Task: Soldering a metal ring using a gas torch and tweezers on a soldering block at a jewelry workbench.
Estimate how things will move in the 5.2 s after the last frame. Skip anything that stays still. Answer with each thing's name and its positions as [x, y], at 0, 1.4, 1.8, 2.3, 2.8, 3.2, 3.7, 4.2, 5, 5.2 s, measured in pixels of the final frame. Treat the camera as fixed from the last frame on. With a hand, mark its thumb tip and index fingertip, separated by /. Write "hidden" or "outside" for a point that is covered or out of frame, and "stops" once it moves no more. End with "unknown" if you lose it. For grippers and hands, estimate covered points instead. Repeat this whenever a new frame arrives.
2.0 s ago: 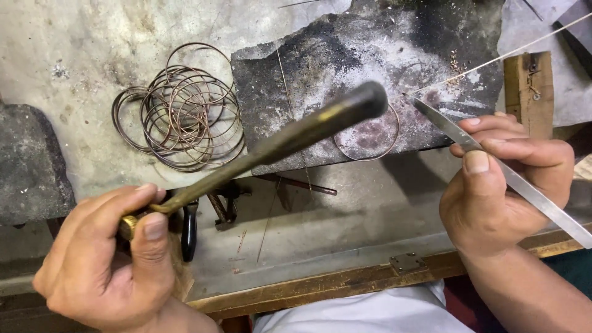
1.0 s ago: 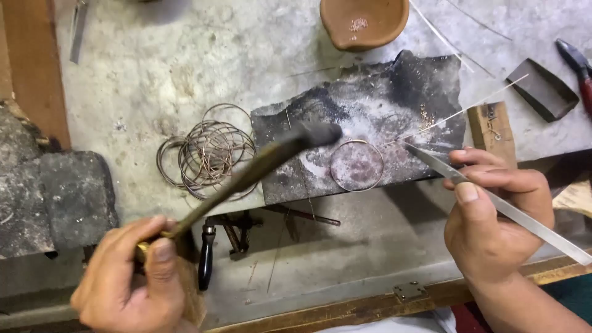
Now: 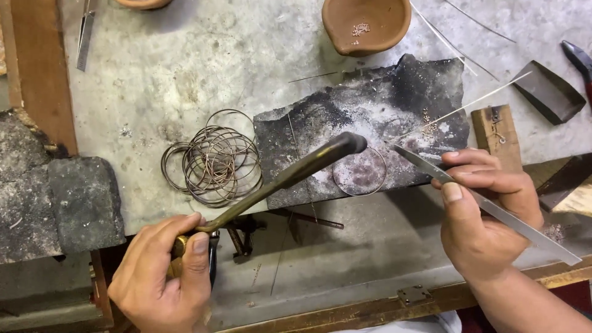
brass gas torch: [273, 186] [284, 187] [282, 185] [250, 179] [235, 177] [227, 177] stops
steel tweezers: [486, 203] [483, 204] [485, 204] [512, 226] [525, 190] [524, 171] [516, 170] stops
silver solder wire: [462, 107] [455, 110] [462, 109] [452, 151] [445, 154] stops
left hand: [199, 232]/[194, 217] [208, 232]/[202, 218] [203, 232]/[198, 217] [182, 234]/[180, 217] [175, 233]/[174, 220] stops
right hand: [451, 181]/[467, 181] [451, 182]/[467, 182] [454, 182]/[470, 182] [487, 212]/[493, 203] [502, 189]/[516, 176] [503, 170]/[511, 158] [502, 172]/[507, 161] stops

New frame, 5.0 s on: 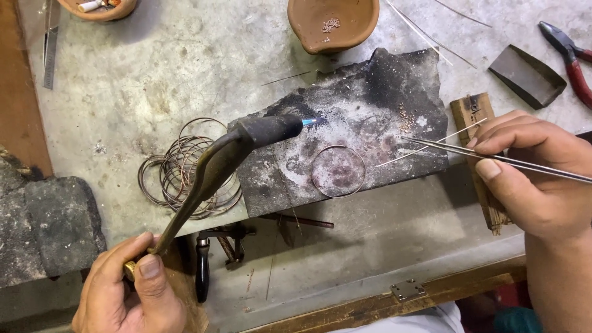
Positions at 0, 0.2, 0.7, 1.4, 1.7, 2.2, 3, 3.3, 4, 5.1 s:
brass gas torch: [204, 187] [205, 185] [206, 183] [206, 183] [206, 182] [249, 196] [248, 193] [252, 204] [254, 203] [249, 197]
steel tweezers: [500, 159] [497, 159] [495, 156] [493, 159] [493, 159] [480, 190] [455, 145] [451, 156] [442, 161] [448, 153]
left hand: [147, 253]/[147, 235] [146, 252]/[147, 235] [148, 252]/[148, 236] [146, 252]/[146, 236] [147, 252]/[147, 236] [169, 252]/[168, 236] [172, 251]/[168, 235] [171, 254]/[168, 237] [172, 251]/[170, 236] [172, 248]/[169, 232]
right hand: [483, 160]/[486, 148] [482, 161]/[486, 148] [478, 160]/[485, 146] [478, 162]/[483, 148] [479, 161]/[484, 149] [425, 185]/[429, 173] [441, 149]/[447, 140] [438, 161]/[445, 151] [436, 166]/[442, 154] [449, 161]/[458, 146]

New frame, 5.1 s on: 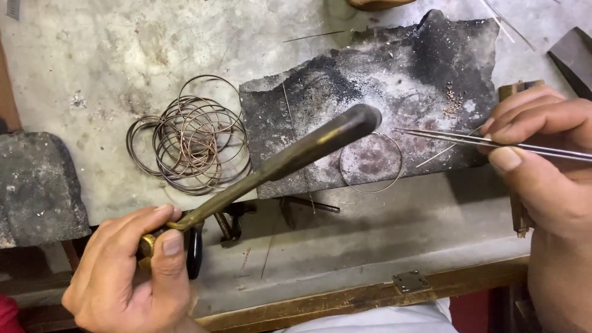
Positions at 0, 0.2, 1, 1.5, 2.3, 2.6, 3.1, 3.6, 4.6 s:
brass gas torch: [264, 174] [285, 183] [281, 180] [292, 184] [289, 182] [294, 181] [288, 179] [297, 179] [301, 179]
left hand: [173, 230]/[168, 208] [183, 228]/[175, 209] [182, 228]/[175, 208] [188, 229]/[182, 209] [188, 227]/[180, 208] [190, 229]/[181, 208] [185, 226]/[177, 208] [192, 227]/[184, 208] [195, 225]/[187, 208]

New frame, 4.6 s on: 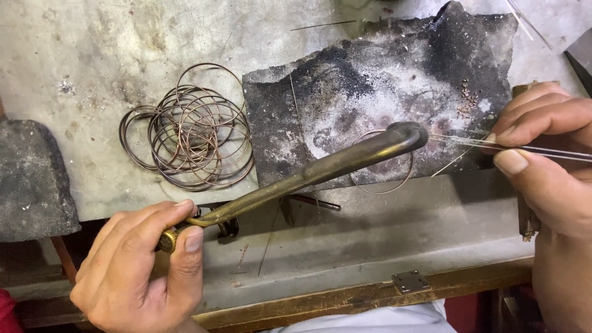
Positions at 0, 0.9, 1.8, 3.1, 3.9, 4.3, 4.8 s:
brass gas torch: [305, 177] [295, 179] [255, 169] [252, 156] [299, 144] [141, 98] [148, 103]
steel tweezers: [513, 147] [514, 148] [531, 152] [537, 143] [524, 144] [536, 151] [541, 152]
thin metal ring: [381, 162] [381, 162] [421, 187] [402, 141] [383, 137] [377, 150] [377, 150]
left hand: [192, 225]/[183, 205] [181, 230]/[173, 207] [151, 235]/[146, 209] [147, 230]/[145, 208] [198, 215]/[185, 200] [96, 241]/[99, 212] [94, 242]/[97, 215]
right hand: [503, 158]/[516, 140] [502, 157]/[514, 139] [557, 160]/[561, 147] [539, 161]/[544, 148] [497, 143]/[512, 129] [519, 165]/[528, 139] [492, 149]/[482, 122]

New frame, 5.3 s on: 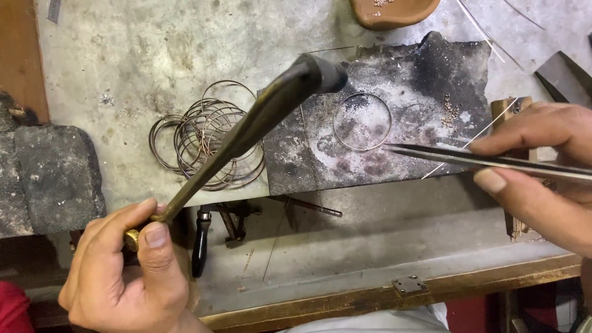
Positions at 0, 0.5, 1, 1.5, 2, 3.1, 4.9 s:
brass gas torch: [236, 143] [259, 154] [300, 167] [299, 162] [245, 142] [154, 117] [134, 110]
steel tweezers: [495, 162] [482, 155] [485, 163] [483, 161] [483, 160] outside outside
thin metal ring: [363, 122] [377, 115] stops
clay bowl of metal granules: [394, 10] [394, 10] [394, 10] [394, 10] [394, 10] outside outside
left hand: [151, 222]/[150, 203] [168, 221]/[164, 205] [207, 218]/[199, 206] [208, 214]/[201, 204] [159, 219]/[156, 203] [114, 219]/[113, 203] [110, 218]/[106, 201]
right hand: [484, 174]/[482, 144] [451, 166]/[452, 142] [443, 171]/[443, 145] [453, 172]/[450, 145] [454, 169]/[456, 144] outside outside

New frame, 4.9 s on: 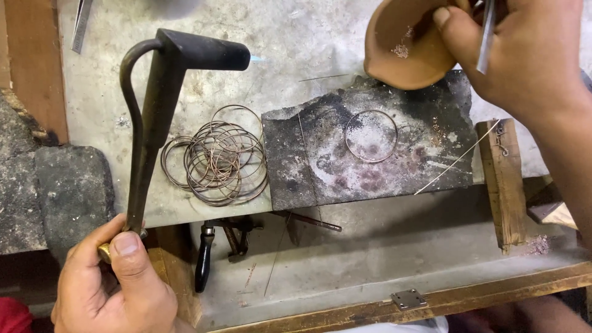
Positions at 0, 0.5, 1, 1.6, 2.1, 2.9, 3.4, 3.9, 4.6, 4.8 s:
brass gas torch: [151, 134] [151, 132] [149, 130] [150, 128] [152, 129] [147, 130] [147, 123] [128, 122] [120, 178] [124, 183]
steel tweezers: [487, 35] [516, 77] [508, 99] [504, 111] [504, 109] hidden hidden hidden [439, 287] [432, 291]
clay bowl of metal granules: [414, 42] [443, 67] [440, 76] [439, 75] [441, 74] hidden hidden hidden hidden hidden
left hand: [127, 234]/[122, 217] [131, 234]/[124, 216] [131, 233]/[123, 217] [131, 231]/[124, 216] [132, 231]/[125, 215] [132, 238]/[125, 225] [127, 232]/[122, 218] [121, 224]/[116, 213] [113, 231]/[117, 219] [116, 231]/[118, 220]
right hand: [444, 14]/[484, 24] [479, 42]/[494, 25] [480, 60]/[492, 46] [481, 76]/[484, 56] [482, 75]/[485, 60] unknown

